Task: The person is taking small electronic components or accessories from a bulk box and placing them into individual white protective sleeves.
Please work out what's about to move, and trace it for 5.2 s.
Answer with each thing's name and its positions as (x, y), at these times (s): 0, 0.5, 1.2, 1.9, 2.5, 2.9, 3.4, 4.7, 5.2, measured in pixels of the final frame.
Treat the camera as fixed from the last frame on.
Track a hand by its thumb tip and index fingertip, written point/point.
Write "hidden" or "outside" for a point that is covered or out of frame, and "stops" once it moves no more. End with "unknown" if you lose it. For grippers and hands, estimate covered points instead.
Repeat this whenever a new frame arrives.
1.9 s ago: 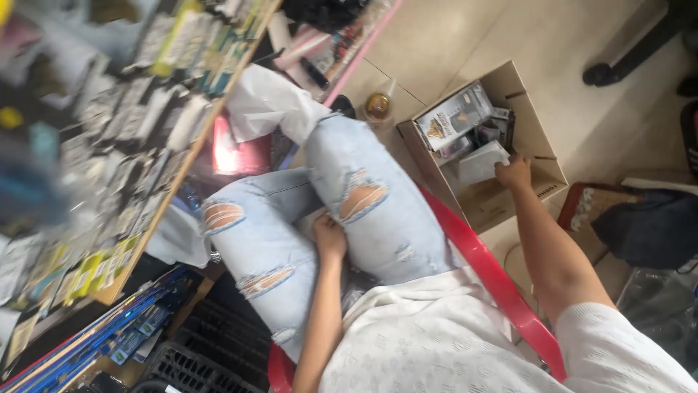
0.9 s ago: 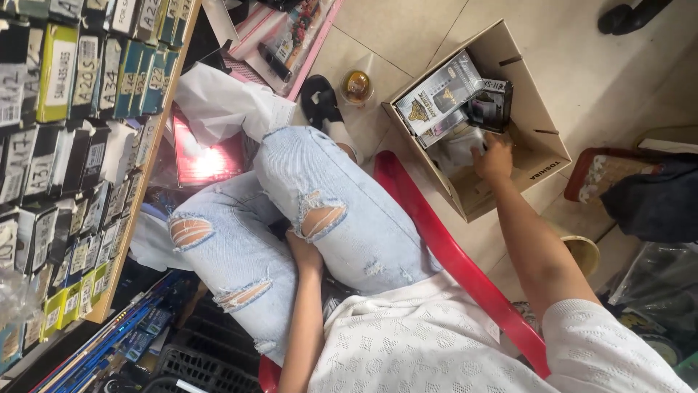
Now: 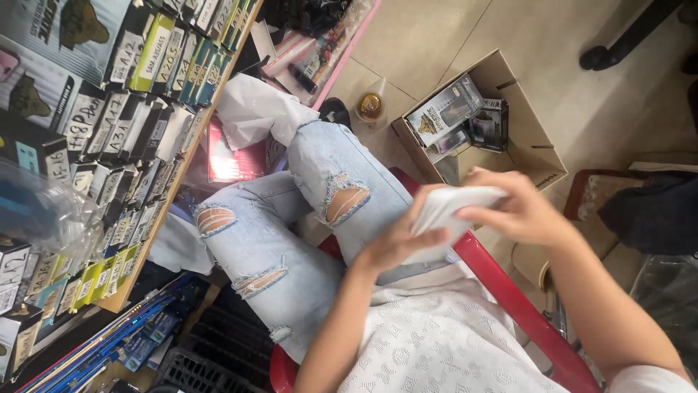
stack of white sleeves: (447, 218) (414, 209) (414, 205) (318, 214) (293, 225) (280, 225) (214, 301) (262, 255) (282, 243)
black screen protector box: (490, 126) (486, 123) (498, 158) (421, 179) (340, 189) (342, 193) (324, 252) (498, 125) (494, 155)
left hand: (452, 237)/(452, 191) (409, 188)/(441, 199) (405, 184)/(445, 181) (309, 207)/(331, 176) (272, 209)/(296, 189) (261, 212)/(294, 186) (179, 304)/(209, 250) (233, 254)/(255, 217) (275, 237)/(286, 236)
right hand: (455, 214)/(458, 205) (491, 119)/(505, 94) (515, 155)/(527, 139) (432, 209)/(421, 210) (335, 241)/(303, 207) (330, 255)/(310, 192) (301, 333)/(271, 253) (504, 97)/(477, 75) (488, 156)/(482, 151)

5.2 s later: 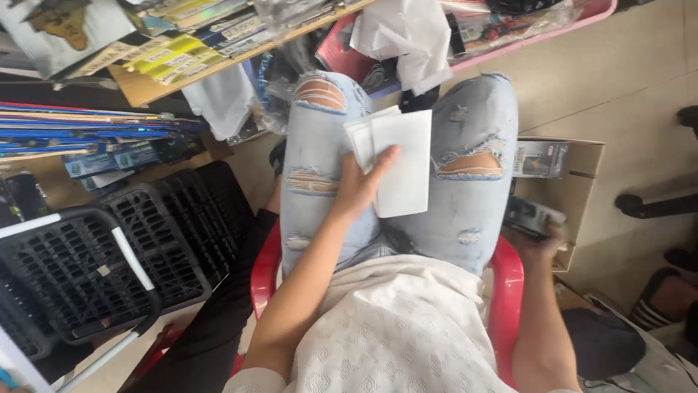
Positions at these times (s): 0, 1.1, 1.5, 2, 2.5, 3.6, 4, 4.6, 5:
stack of white sleeves: (395, 162) (389, 167) (383, 165) (393, 207) (388, 249) (379, 230) (375, 211) (383, 227) (379, 234)
white protective sleeve: hidden (401, 174) (414, 157) (415, 191) (416, 229) (403, 210) (393, 195) (391, 228) (387, 238)
black screen protector with gold logo: hidden hidden hidden hidden (446, 166) (489, 138) (493, 128) (429, 162) (413, 174)
left hand: (403, 151)/(396, 158) (393, 139)/(372, 115) (386, 134)/(395, 114) (428, 195)/(421, 190) (423, 227)/(413, 226) (401, 216)/(405, 188) (389, 197)/(389, 167) (397, 202)/(390, 211) (392, 207)/(388, 219)
right hand: (542, 216)/(533, 208) (421, 144)/(427, 115) (448, 131)/(449, 118) (461, 131)/(444, 142) (455, 163)/(449, 164) (525, 144)/(511, 116) (471, 149)/(511, 115) (454, 146)/(490, 113) (409, 206)/(390, 178)

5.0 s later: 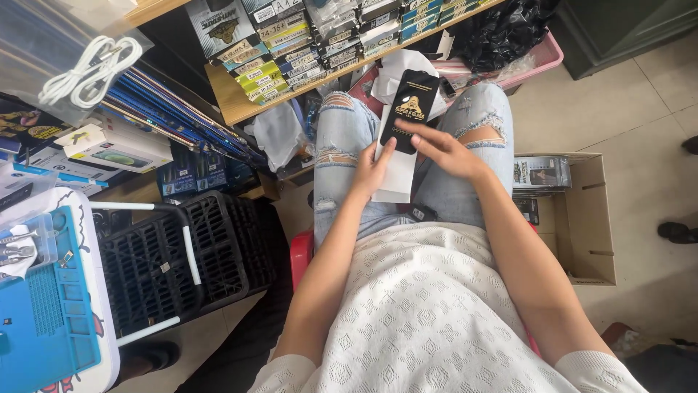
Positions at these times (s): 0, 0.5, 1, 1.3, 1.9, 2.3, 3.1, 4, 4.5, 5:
black screen protector with gold logo: (410, 110) (424, 122) (421, 117) (426, 124) (424, 125) (420, 117) (415, 114) (409, 112) (403, 108) (421, 120)
left hand: (398, 136)/(397, 155) (406, 146)/(402, 164) (402, 145)/(400, 162) (408, 153)/(404, 170) (406, 150)/(404, 166) (404, 145)/(399, 163) (403, 136)/(400, 157) (398, 133)/(399, 151) (395, 137)/(397, 153) (408, 143)/(404, 160)
right hand: (411, 137)/(396, 123) (448, 102)/(453, 76) (418, 125)/(400, 120) (440, 107)/(438, 80) (434, 110)/(427, 88) (411, 138)/(399, 123) (411, 138)/(401, 117) (416, 125)/(411, 103) (411, 148)/(399, 147) (433, 113)/(438, 83)

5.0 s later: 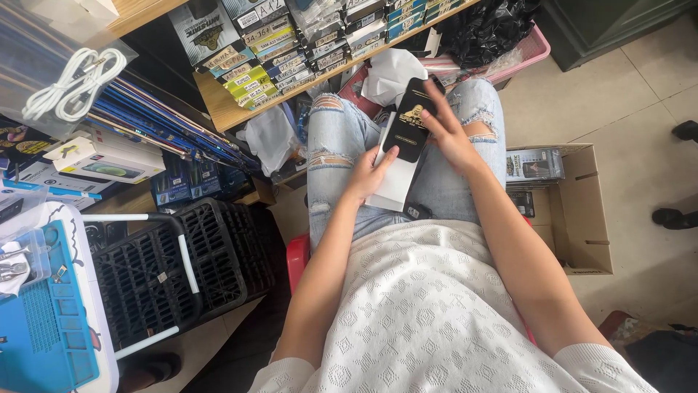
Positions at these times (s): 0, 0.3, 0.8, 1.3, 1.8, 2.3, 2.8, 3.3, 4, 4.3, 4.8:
black screen protector with gold logo: (412, 119) (404, 114) (421, 127) (410, 118) (408, 119) (408, 118) (392, 110) (407, 114) (412, 117) stops
left hand: (400, 142)/(397, 160) (393, 137)/(393, 154) (399, 153)/(395, 167) (397, 144)/(396, 158) (396, 143)/(395, 160) (398, 140)/(395, 157) (383, 135)/(388, 150) (394, 143)/(392, 161) (401, 141)/(397, 158) (400, 150)/(396, 165) (412, 155)/(404, 160)
right hand: (424, 111)/(427, 81) (396, 152)/(383, 140) (433, 105)/(439, 76) (401, 146)/(386, 139) (412, 120)/(409, 90) (413, 115)/(403, 106) (399, 138)/(385, 127) (417, 116)/(403, 115) (399, 144)/(385, 140) (426, 111)/(432, 80) (414, 118)/(412, 111)

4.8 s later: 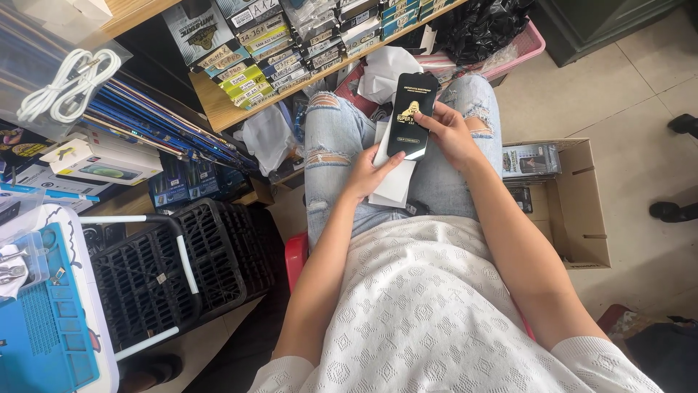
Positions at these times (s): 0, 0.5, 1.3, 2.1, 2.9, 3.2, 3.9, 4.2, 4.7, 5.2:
stack of white sleeves: (389, 172) (387, 170) (387, 170) (385, 170) (388, 169) (386, 169) (390, 150) (399, 162) (400, 153) (403, 157)
white protective sleeve: (396, 175) (395, 171) (395, 169) (394, 169) (409, 140) (410, 134) (545, 100) (588, 191) (539, 227) (527, 240)
black screen protector with gold logo: (412, 116) (421, 108) (426, 97) (410, 114) hidden hidden hidden hidden hidden hidden
left hand: (409, 151)/(401, 157) (388, 140)/(395, 138) (388, 140)/(396, 137) (391, 140)/(396, 138) (392, 142)/(390, 137) (387, 141)/(385, 135) (387, 135)/(401, 133) (396, 142)/(409, 144) (397, 133)/(410, 140) (401, 137)/(413, 144)
right hand: (411, 114)/(408, 108) (421, 103)/(421, 95) (424, 102)/(430, 91) (408, 122)/(418, 86) (425, 113)/(429, 104) (417, 117)/(418, 110) (568, 124)/(568, 115) (603, 193)/(613, 195) (557, 234)/(559, 235) (535, 244)/(532, 240)

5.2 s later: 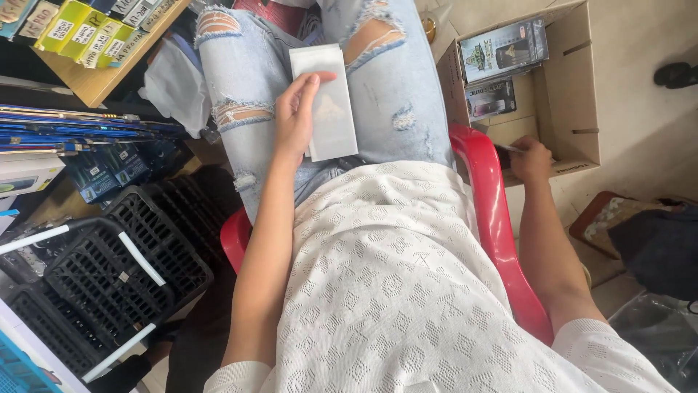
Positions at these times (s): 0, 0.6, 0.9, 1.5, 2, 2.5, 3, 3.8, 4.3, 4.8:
stack of white sleeves: (325, 103) (323, 103) (324, 103) (322, 103) (312, 98) (312, 102) (318, 104) (311, 108) (310, 117) (302, 108)
white protective sleeve: (508, 147) (529, 131) (532, 127) (548, 125) (545, 138) stops
black screen protector with gold logo: hidden hidden hidden hidden hidden hidden hidden hidden (342, 29) outside
left hand: (314, 75)/(336, 80) (313, 75)/(333, 79) (313, 78)/(333, 82) (311, 76)/(333, 80) (308, 83)/(302, 54) (308, 88)/(276, 45) (311, 94)/(321, 95) (303, 101)/(311, 110) (310, 100)/(318, 113) (297, 91)/(309, 103)
right hand: (517, 151)/(514, 146) (551, 136)/(545, 131) (555, 130)/(557, 128) (559, 142)/(574, 133) outside (324, 50)/(323, 38) (335, 23)/(331, 39) (326, 40)/(327, 55) (340, 16)/(339, 22) outside

